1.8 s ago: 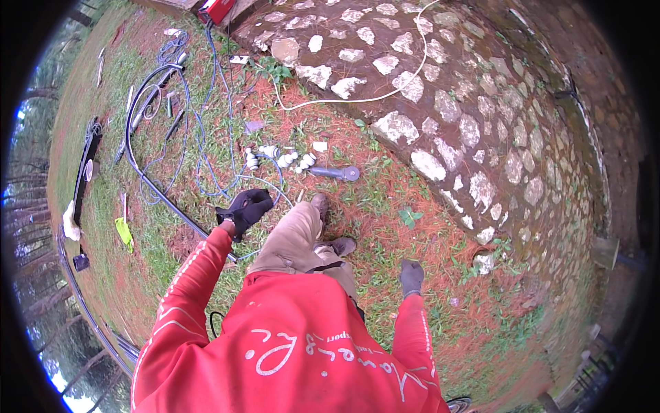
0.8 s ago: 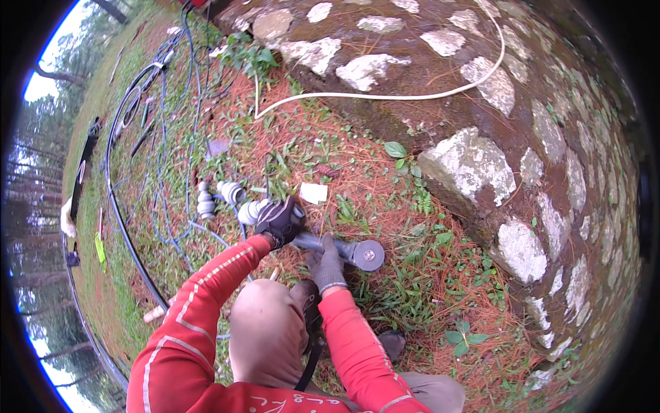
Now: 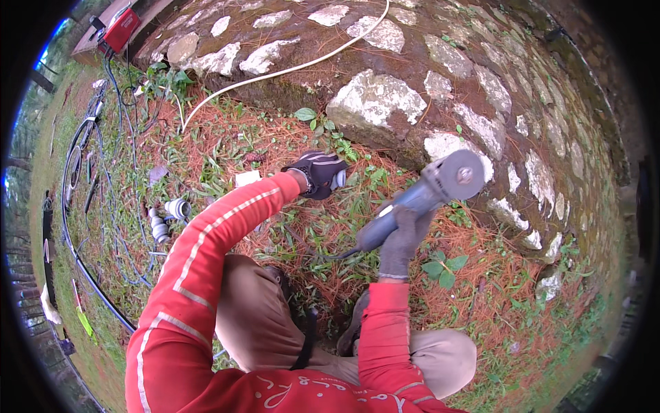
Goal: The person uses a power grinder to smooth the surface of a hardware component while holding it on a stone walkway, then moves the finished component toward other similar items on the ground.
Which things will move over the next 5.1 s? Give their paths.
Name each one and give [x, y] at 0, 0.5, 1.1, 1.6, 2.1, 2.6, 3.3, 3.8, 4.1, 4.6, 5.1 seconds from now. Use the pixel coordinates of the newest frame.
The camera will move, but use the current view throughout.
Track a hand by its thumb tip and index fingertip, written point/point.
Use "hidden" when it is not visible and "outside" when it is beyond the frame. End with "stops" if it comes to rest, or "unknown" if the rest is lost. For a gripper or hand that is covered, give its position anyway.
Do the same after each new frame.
blue-grey angle grinder: [418, 200] [496, 132] [477, 202] [471, 194] [460, 211] [465, 207] [443, 198] [438, 185] [437, 182] [449, 185] [442, 182]
grey ribbed metal finial: [336, 180] [314, 228] [314, 228] [314, 228] [322, 232] [372, 148] [402, 129] [397, 128] stops
left hand: [331, 189]/[340, 173] [450, 201]/[462, 195] [474, 276]/[472, 262] [459, 271]/[462, 260] [308, 233]/[332, 219] [363, 161]/[371, 123] [404, 145]/[414, 114] [403, 143]/[412, 118] [403, 140]/[414, 116] [399, 135]/[413, 117] [399, 135]/[412, 121]
right hand: [398, 207]/[428, 190] [493, 120]/[480, 112] [490, 194]/[472, 188] [460, 186]/[462, 180] [441, 216]/[455, 200] [445, 219]/[469, 197] [437, 221]/[455, 195] [438, 213]/[454, 188] [437, 210]/[453, 184] [447, 215]/[468, 188] [442, 214]/[461, 185]

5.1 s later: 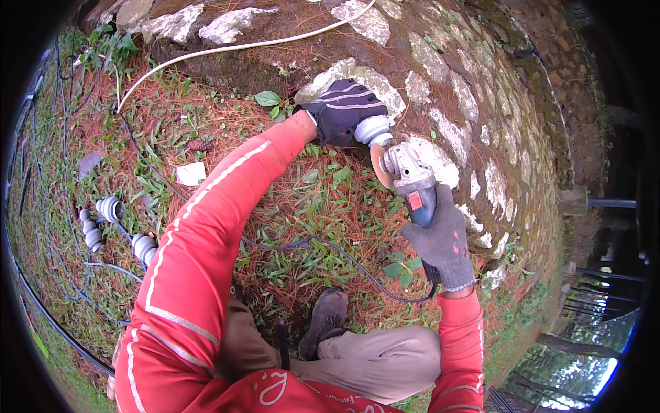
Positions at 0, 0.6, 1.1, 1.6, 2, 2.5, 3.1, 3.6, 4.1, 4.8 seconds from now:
blue-grey angle grinder: [417, 195] [415, 191] [421, 195] [417, 190] [424, 194] [421, 194] [419, 193] [423, 200] [422, 194] [429, 201]
left hand: [361, 131]/[381, 117] [362, 127]/[382, 113] [364, 126]/[385, 112] [362, 125]/[384, 112] [364, 124]/[386, 112] [362, 125]/[385, 112] [362, 125]/[385, 111] [361, 123]/[386, 110] [361, 118]/[390, 112] [370, 118]/[393, 106]

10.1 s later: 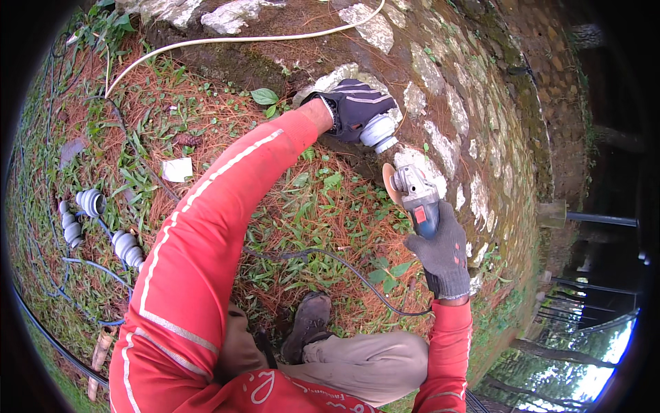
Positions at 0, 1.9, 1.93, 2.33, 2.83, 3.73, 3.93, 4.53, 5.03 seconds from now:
blue-grey angle grinder: [423, 209] [420, 201] [420, 201] [418, 196] [416, 194] [420, 199] [418, 197] [417, 195] [423, 204]
right hand: [410, 235]/[431, 212] [409, 232]/[430, 203] [409, 231]/[430, 202] [407, 225]/[428, 198] [404, 222]/[427, 193] [408, 228]/[430, 200] [406, 225]/[427, 197] [404, 222]/[427, 195] [411, 231]/[433, 203]

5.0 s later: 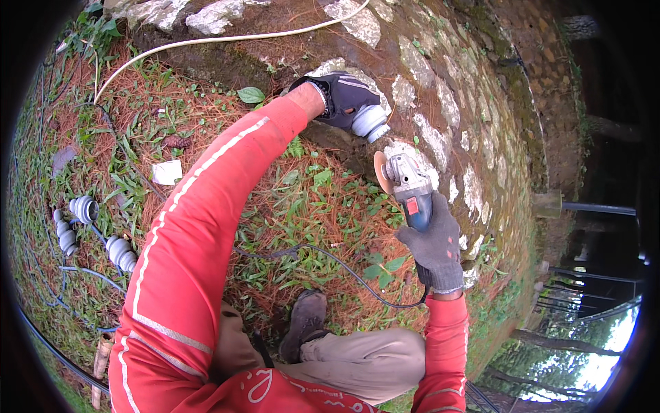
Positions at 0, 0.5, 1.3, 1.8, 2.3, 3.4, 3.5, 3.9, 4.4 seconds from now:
blue-grey angle grinder: [415, 200] [410, 191] [418, 197] [413, 194] [411, 189] [419, 193] [417, 191] [415, 190] [413, 185]
right hand: [402, 229]/[424, 199] [399, 219]/[421, 192] [403, 225]/[425, 199] [402, 224]/[424, 197] [399, 218]/[421, 187] [406, 224]/[428, 198] [405, 222]/[427, 195] [403, 220]/[425, 192] [400, 215]/[421, 184]

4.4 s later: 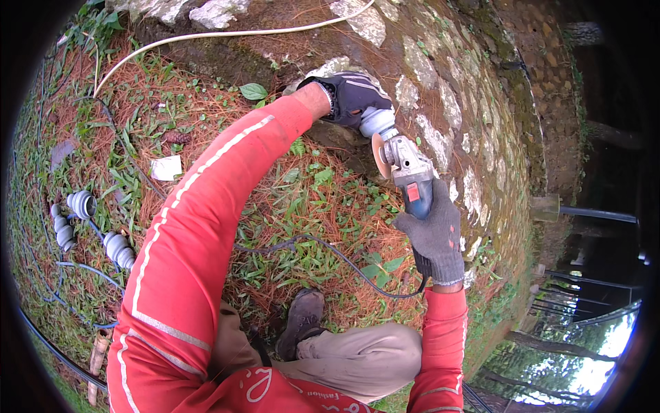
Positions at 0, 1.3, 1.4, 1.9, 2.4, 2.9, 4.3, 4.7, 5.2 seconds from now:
blue-grey angle grinder: [415, 186] [460, 226] [459, 218] [453, 213] [433, 216] [420, 233] [381, 219] stops
grey ribbed metal finial: [376, 122] [273, 149] [236, 158] [212, 175] stops
grey ribbed metal finial: [119, 249] [119, 249] [119, 249] [129, 269] [120, 253] [169, 165] [365, 150] stops
left hand: [358, 112]/[390, 108] [262, 167]/[273, 124] [227, 178]/[233, 134] [136, 272]/[137, 239] [137, 250]/[124, 247] [165, 189]/[156, 131] [362, 133]/[381, 142] [353, 128]/[379, 140] [357, 129]/[379, 140]
right hand: [401, 216]/[423, 186] [444, 239]/[458, 212] [445, 237]/[458, 210] [441, 227]/[455, 203] [419, 230]/[431, 208] [403, 243]/[416, 224] [366, 243]/[386, 215] stops

